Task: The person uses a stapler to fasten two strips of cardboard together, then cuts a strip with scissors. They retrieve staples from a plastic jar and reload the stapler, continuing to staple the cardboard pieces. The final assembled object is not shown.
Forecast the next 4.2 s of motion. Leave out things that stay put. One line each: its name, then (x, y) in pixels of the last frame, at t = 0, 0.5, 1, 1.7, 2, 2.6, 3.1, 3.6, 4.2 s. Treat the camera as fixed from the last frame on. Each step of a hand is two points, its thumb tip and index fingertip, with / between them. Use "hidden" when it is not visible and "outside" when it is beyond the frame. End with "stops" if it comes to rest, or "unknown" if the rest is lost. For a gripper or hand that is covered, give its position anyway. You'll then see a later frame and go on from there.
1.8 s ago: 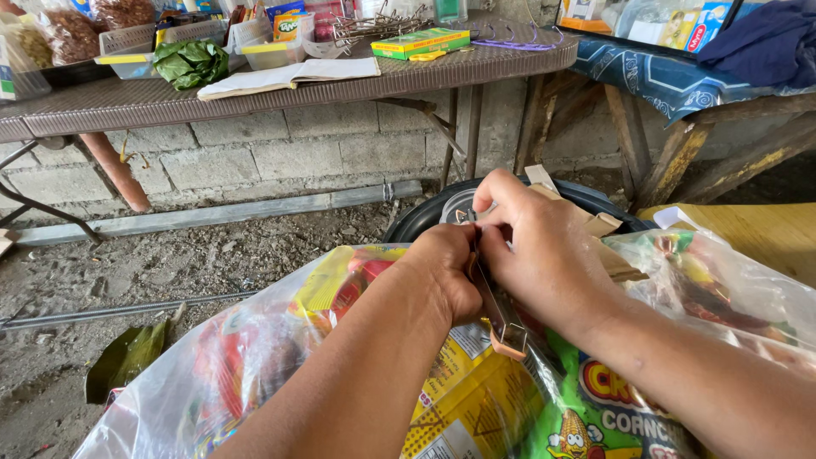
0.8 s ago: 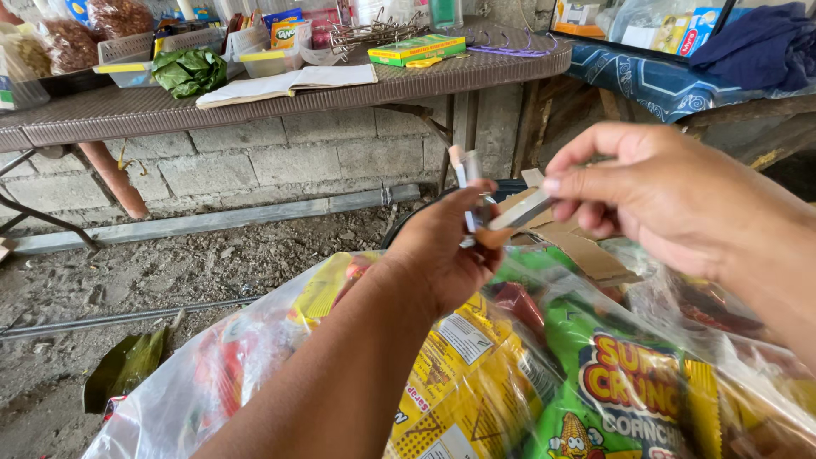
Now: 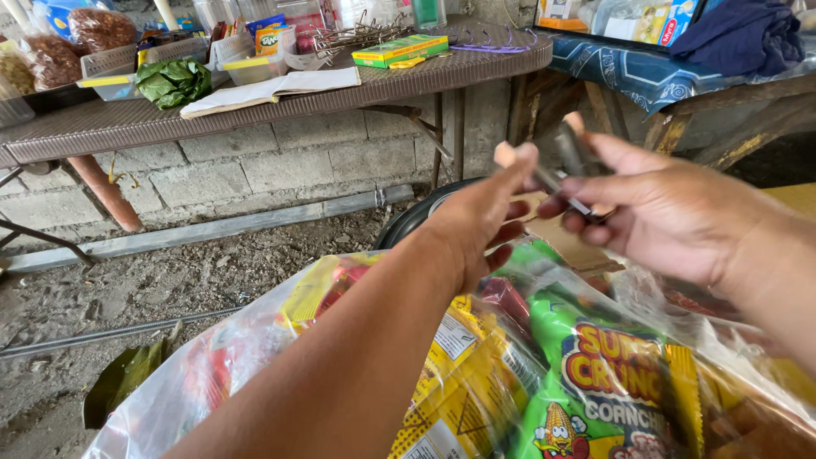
metal stapler with peach tips: (561, 179) (657, 193) (562, 199) (551, 208) (554, 208) (562, 191) (584, 72) (493, 180) (523, 157)
long cardboard strip: (574, 249) (570, 249) (562, 246) (550, 251) (552, 251) (554, 240) (534, 149) (428, 210) (337, 216)
short cardboard piece: hidden hidden hidden hidden hidden (407, 210) (394, 84) hidden hidden
left hand: (527, 158)/(534, 194) (562, 231)/(551, 238) (557, 229)/(552, 240) (419, 268)/(410, 272) (422, 285)/(413, 286) (399, 222)/(389, 231) (382, 74)/(401, 91) (339, 19)/(368, 25) outside
right hand: (573, 187)/(553, 152) (628, 205)/(623, 196) (544, 208)/(552, 208) (535, 224)/(534, 218) (531, 223)/(530, 218) (537, 201)/(536, 196) (541, 108)/(545, 92) (446, 211)/(449, 198) (541, 75)/(481, 139)

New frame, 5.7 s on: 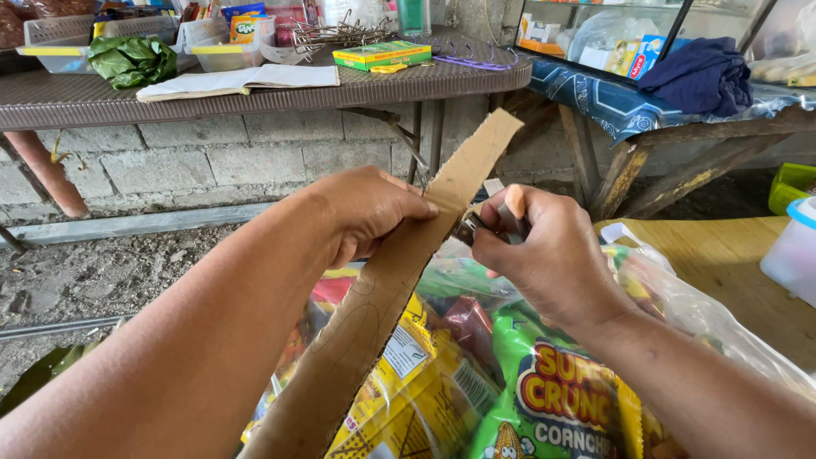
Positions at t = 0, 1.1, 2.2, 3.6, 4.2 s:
metal stapler with peach tips: (491, 223) (488, 260) (515, 265) (564, 89) (517, 187)
long cardboard strip: (383, 293) (402, 311) (420, 300) (269, 119) (430, 208)
left hand: (431, 208)/(436, 218) (451, 239)/(451, 233) (477, 185)/(476, 226) (381, 68)/(391, 91) (480, 151)/(478, 193)
right hand: (476, 239)/(482, 235) (465, 261)/(460, 251) (497, 230)/(488, 250) (556, 30)/(531, 89) (516, 130)/(500, 152)

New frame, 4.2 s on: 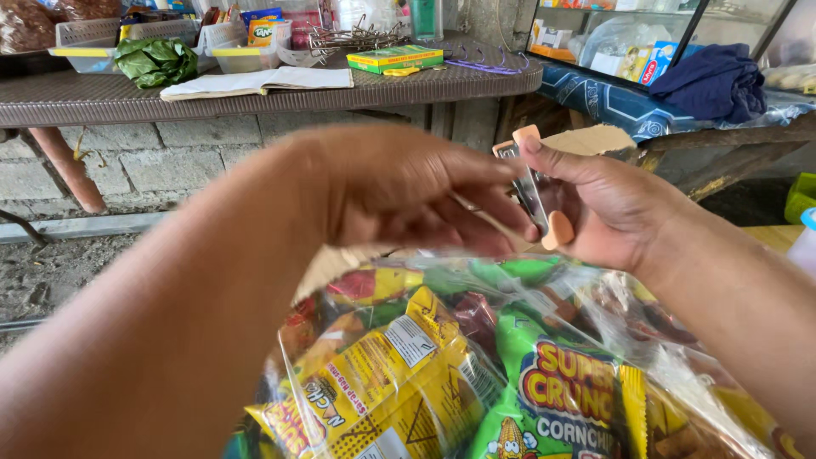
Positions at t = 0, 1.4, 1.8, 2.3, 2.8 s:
metal stapler with peach tips: (533, 191) (530, 227) (538, 234) (544, 245) (561, 244)
long cardboard strip: (446, 210) (408, 292) (409, 284) (422, 292) (404, 294)
left hand: (498, 155)/(495, 197) (486, 196)/(484, 209) (501, 192)/(490, 193) (520, 202)/(486, 228) (497, 206)/(492, 224)
right hand: (534, 135)/(517, 157) (513, 195)/(504, 211) (525, 198)/(512, 223) (518, 214)/(512, 228) (549, 193)/(528, 226)

